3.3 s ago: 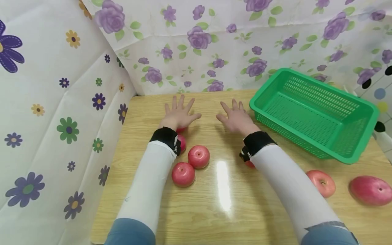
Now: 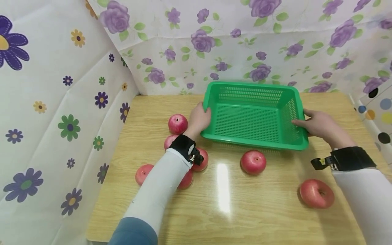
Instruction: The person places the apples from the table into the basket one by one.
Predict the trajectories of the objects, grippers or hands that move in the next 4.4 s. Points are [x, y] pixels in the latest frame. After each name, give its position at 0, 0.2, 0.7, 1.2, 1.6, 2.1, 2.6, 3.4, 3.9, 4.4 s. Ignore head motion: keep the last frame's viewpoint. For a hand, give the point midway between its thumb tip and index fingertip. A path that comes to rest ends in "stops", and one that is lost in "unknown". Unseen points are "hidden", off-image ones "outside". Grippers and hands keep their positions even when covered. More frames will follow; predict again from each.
dark red apple: [370, 202] [370, 202] [370, 202] [370, 202] [370, 202] [370, 202] [370, 202] [367, 198] [369, 191] [357, 165]
right hand: [292, 115] [289, 114] [288, 113] [299, 114] [336, 133] [353, 170] [350, 185] [350, 190] [352, 183] [341, 158]

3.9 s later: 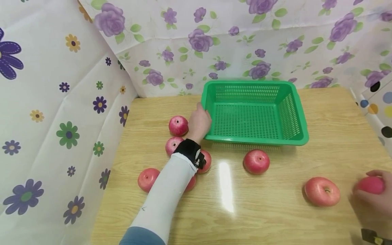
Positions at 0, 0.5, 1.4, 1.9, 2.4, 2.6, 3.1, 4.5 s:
dark red apple: [374, 187] [362, 161] [286, 109] [275, 104] [272, 105] [271, 106] [270, 107] [268, 108]
right hand: [356, 180] [345, 155] [275, 109] [264, 106] [261, 108] stops

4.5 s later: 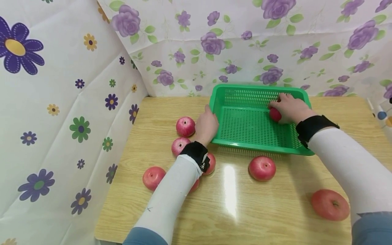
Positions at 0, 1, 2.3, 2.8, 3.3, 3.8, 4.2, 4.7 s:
right hand: [269, 115] [270, 114] [300, 128] [321, 145] [330, 165] [326, 183] [322, 192] [316, 198]

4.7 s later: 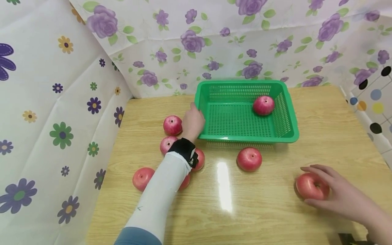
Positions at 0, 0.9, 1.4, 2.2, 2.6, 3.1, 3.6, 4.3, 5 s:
orange-red apple with stem: [312, 187] [310, 188] [310, 188] [311, 186] [312, 175] [304, 155] [282, 131] [267, 122] [263, 124]
right hand: [297, 183] [293, 184] [293, 184] [294, 182] [295, 171] [287, 153] [269, 129] [255, 123] [253, 125]

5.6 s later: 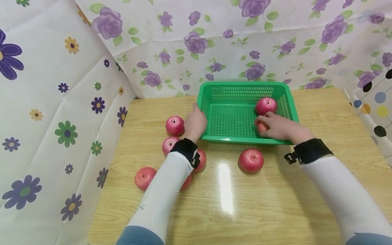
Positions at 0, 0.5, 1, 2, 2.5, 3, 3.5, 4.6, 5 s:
left hand: [197, 109] [197, 109] [197, 108] [197, 109] [197, 109] [197, 109] [197, 109] [196, 104] [179, 102]
right hand: [254, 128] [254, 129] [254, 129] [254, 132] [253, 129] [275, 106] [288, 113] stops

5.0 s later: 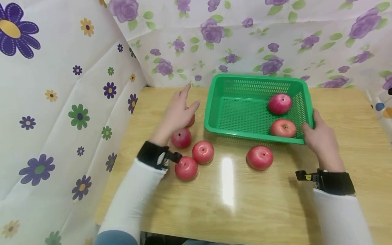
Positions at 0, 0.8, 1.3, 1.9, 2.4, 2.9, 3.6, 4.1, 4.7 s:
pinkish-red apple: [154, 168] [154, 168] [157, 168] [156, 155] [180, 133] [228, 114] [264, 99] [268, 101] [269, 111]
left hand: [192, 93] [163, 163] [163, 167] [162, 152] [186, 132] [233, 113] [266, 102] [269, 103] [267, 111]

